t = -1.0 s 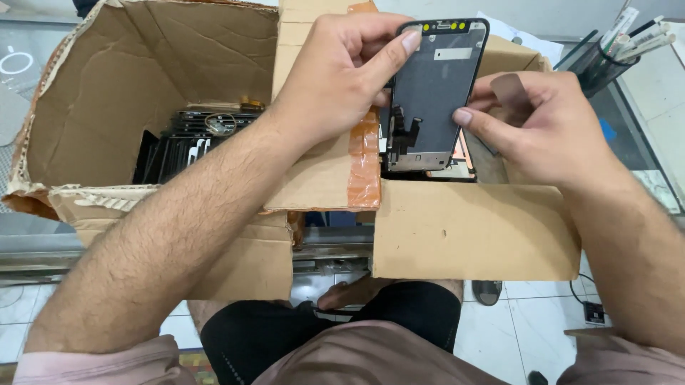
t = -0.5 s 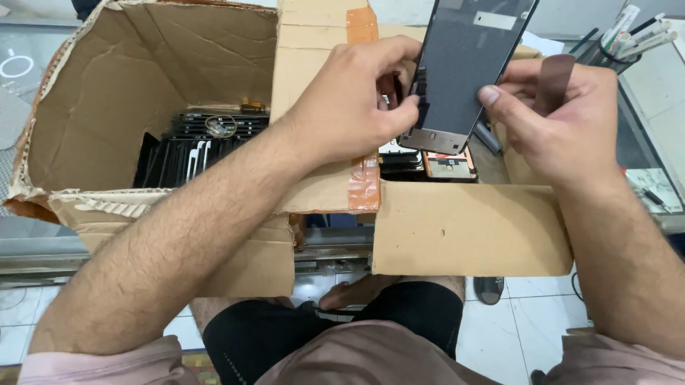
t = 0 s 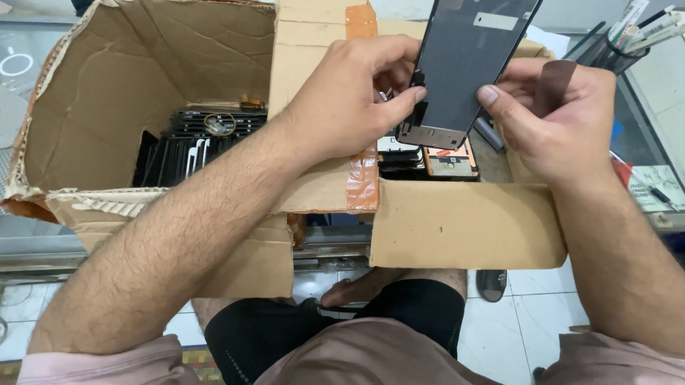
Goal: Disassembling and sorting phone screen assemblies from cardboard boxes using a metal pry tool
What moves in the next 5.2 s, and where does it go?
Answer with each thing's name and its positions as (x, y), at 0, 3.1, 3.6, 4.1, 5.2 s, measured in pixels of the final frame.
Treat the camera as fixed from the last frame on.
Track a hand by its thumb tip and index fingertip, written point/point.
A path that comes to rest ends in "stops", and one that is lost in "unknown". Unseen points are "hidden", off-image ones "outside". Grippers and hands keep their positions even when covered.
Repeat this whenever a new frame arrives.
dark gray phone screen with metal bottom plate: (462, 64) (484, 137) stops
flat metal pry tool: (553, 90) hidden (510, 197) (504, 201) (505, 200)
left hand: (420, 92)/(435, 75) (144, 168)/(152, 190) (227, 63)/(228, 57) (285, 110)/(278, 102) (208, 57)/(196, 42)

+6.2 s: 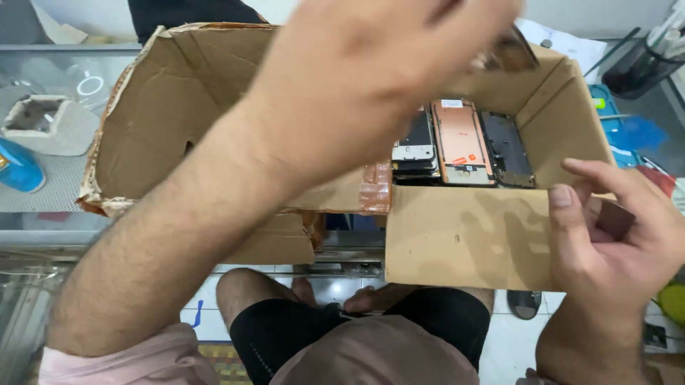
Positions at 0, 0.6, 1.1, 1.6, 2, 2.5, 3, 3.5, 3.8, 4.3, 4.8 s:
flat metal pry tool: (610, 219) (599, 212) (569, 206) (571, 97) outside (508, 45) (503, 47) (502, 46) outside (565, 1) (562, 18)
silver-backed phone screen assembly: hidden (513, 130) (483, 98) (475, 51) (433, 6) (439, 10) (435, 17) (434, 18) (428, 12) (432, 15) (433, 20)
right hand: (558, 180)/(566, 167) (547, 172)/(549, 179) (536, 175)/(533, 186) outside outside (468, 35)/(474, 55) (467, 36)/(475, 64) (467, 36)/(477, 60) (541, 6)/(509, 11) outside (526, 3)/(515, 2)

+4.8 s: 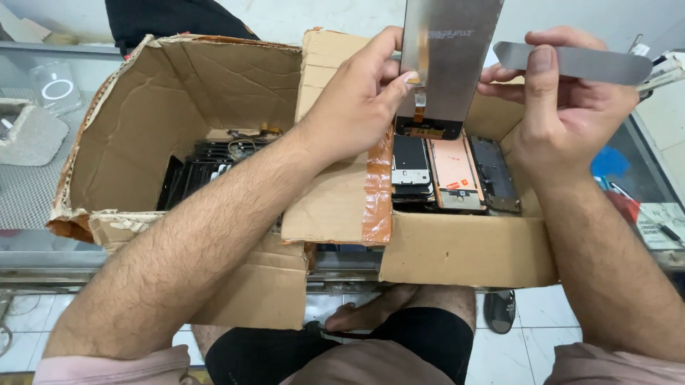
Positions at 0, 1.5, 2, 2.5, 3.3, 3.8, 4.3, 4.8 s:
flat metal pry tool: (573, 63) (556, 63) (550, 74) (533, 77) (500, 93) (518, 80) (469, 128) (471, 126)
silver-backed phone screen assembly: (446, 53) (437, 64) (436, 57) (423, 50) (418, 58) (423, 53) stops
left hand: (413, 76)/(419, 62) (407, 81)/(428, 54) (409, 69)/(425, 43) (401, 58)/(412, 33) (389, 62)/(407, 31) (393, 57)/(405, 28) (395, 43)/(369, 66) (397, 44)/(372, 66)
right hand: (540, 47)/(527, 44) (520, 46)/(507, 47) (522, 57)/(504, 58) (493, 73)/(483, 78) (471, 84)/(461, 93) (478, 80)/(468, 81) (438, 121)/(433, 116) (437, 123)/(432, 116)

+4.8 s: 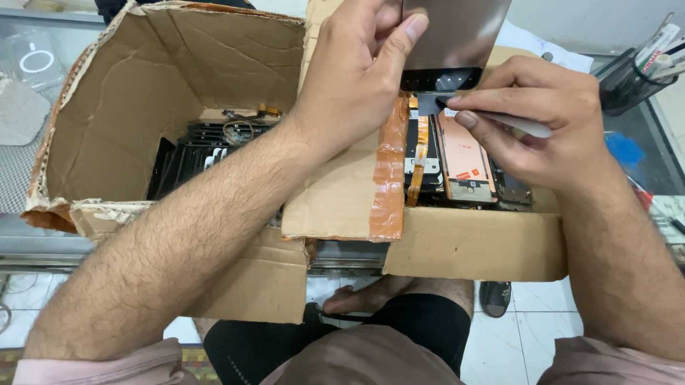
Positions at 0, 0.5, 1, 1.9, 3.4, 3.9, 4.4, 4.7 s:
flat metal pry tool: (495, 117) (637, 37) (603, 56) (635, 54) (604, 63) (597, 66) (595, 71) (587, 66)
silver-backed phone screen assembly: (453, 30) (488, 53) (492, 81) (468, 105) (459, 107) (459, 108) (459, 109) (464, 111)
left hand: (417, 18)/(386, 44) (442, 61)/(465, 31) (457, 95)/(467, 61) (446, 84)/(452, 63) (427, 89)/(434, 82) (427, 90)/(432, 82) (427, 89)/(431, 82) (431, 93)/(434, 85)
right hand: (455, 111)/(451, 103) (615, 28)/(593, 26) (575, 34)/(557, 34) (581, 43)/(562, 44) (538, 43)/(531, 61) (534, 48)/(535, 62) (530, 49)/(529, 67) (529, 57)/(522, 70)

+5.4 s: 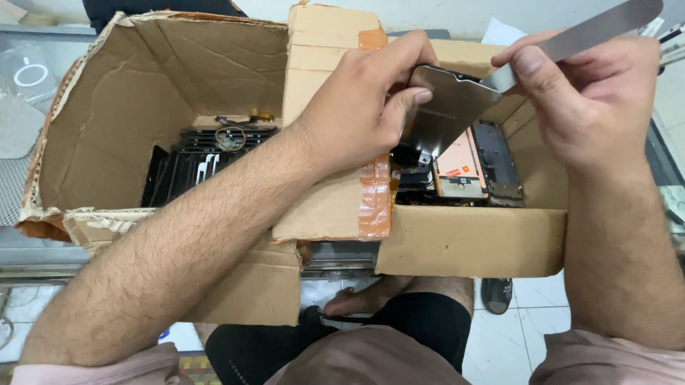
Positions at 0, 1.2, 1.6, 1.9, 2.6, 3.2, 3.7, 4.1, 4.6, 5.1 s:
flat metal pry tool: (573, 41) (574, 57) (575, 76) (564, 74) (540, 86) (549, 65) (595, 81) (575, 123) (653, 140) outside
silver-backed phone screen assembly: (446, 110) (447, 108) (463, 129) (461, 136) (450, 146) (448, 146) (443, 116) (438, 103) (453, 100) (453, 88)
thin black display panel: hidden hidden hidden hidden hidden (490, 109) (517, 117) (523, 121) (575, 107) (604, 91)
left hand: (417, 93)/(422, 85) (421, 89)/(434, 79) (448, 98)/(495, 71) (472, 118)/(493, 82) (468, 84)/(459, 97) (442, 103)/(441, 110) (485, 140)/(447, 95) (461, 149)/(465, 64) (447, 137)/(472, 60) (441, 129)/(458, 43)
right hand: (518, 49)/(498, 60) (510, 65)/(498, 75) (511, 74)/(493, 90) (516, 70)/(498, 78) (493, 80)/(481, 75) (514, 62)/(508, 64) (547, 65)/(541, 69) (543, 93)/(544, 92) (593, 101)/(606, 104) (663, 92)/(674, 86)

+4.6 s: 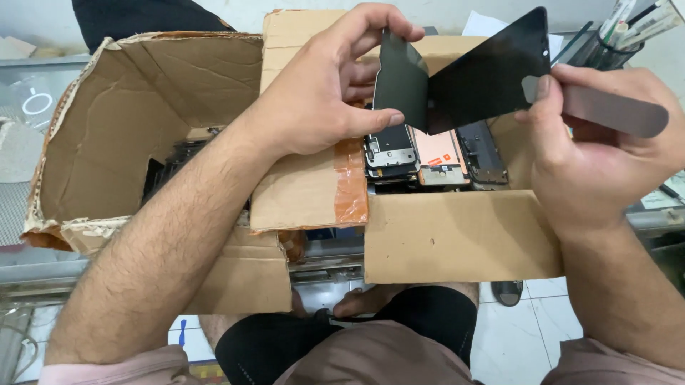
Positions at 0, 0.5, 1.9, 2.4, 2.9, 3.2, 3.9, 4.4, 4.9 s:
flat metal pry tool: (594, 105) (647, 78) (651, 98) (633, 66) (511, 68) (452, 114) (442, 135) (434, 146) (537, 49)
silver-backed phone screen assembly: (401, 83) (402, 73) (394, 92) (394, 85) (398, 97) (396, 98) (392, 99) (390, 90) (400, 102)
thin black display panel: (489, 75) (529, 60) (528, 91) (512, 117) (425, 178) stops
left hand: (403, 120)/(411, 44) (398, 114)/(400, 30) (376, 116)/(403, 35) (366, 107)/(396, 25) (365, 115)/(392, 25) (367, 118)/(397, 31) (368, 124)/(401, 34) stops
right hand: (537, 74)/(549, 76) (610, 61)/(619, 54) (630, 82)/(635, 70) (594, 60)/(596, 53) (500, 63)/(488, 81) (468, 96)/(438, 78) (450, 127)/(405, 91) (433, 129)/(395, 95) (467, 52)/(468, 59)

